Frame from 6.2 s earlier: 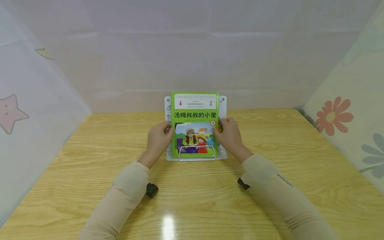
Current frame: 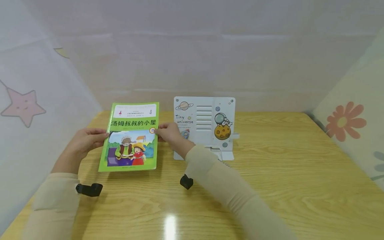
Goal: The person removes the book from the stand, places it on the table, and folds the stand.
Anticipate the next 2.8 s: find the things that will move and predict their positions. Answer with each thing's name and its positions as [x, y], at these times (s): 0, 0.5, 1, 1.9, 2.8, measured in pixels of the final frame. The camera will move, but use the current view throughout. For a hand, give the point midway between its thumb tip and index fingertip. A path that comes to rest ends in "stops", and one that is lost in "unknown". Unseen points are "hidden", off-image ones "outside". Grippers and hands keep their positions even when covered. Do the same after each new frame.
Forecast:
green picture book: [131, 135] [130, 143] [130, 146] [134, 147] [134, 148]
left hand: [112, 134] [111, 140] [114, 145] stops
right hand: [157, 130] [155, 138] [156, 144] stops

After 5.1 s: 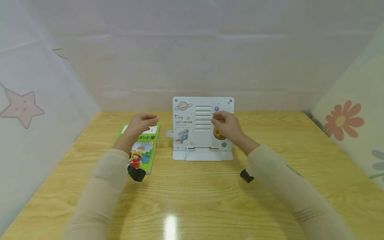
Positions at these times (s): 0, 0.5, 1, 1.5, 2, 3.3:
left hand: [160, 118] [168, 120] [173, 122] [177, 125] [178, 126] [179, 135]
right hand: [216, 118] [233, 118] [238, 123] [235, 126] [235, 126] [232, 120]

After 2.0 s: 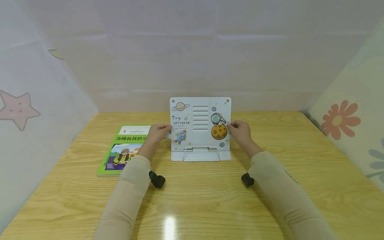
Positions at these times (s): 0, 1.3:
left hand: [175, 126] [176, 136]

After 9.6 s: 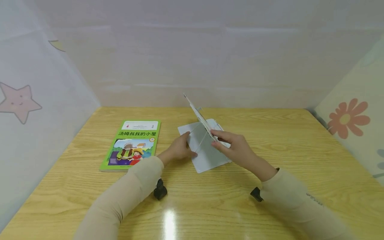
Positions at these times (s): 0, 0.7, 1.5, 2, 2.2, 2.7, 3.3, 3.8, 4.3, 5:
right hand: [216, 139] [216, 138] [221, 136] [226, 135] [229, 134] [237, 131] [241, 129] stops

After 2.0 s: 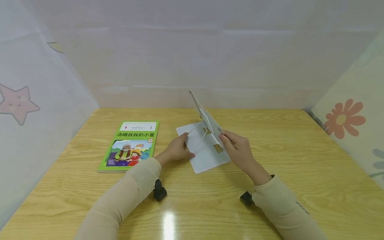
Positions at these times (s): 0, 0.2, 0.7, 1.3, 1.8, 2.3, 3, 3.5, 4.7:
right hand: [224, 135] [227, 134] [234, 132] [238, 129] [240, 128] [240, 128] [239, 129] [233, 130] [217, 139]

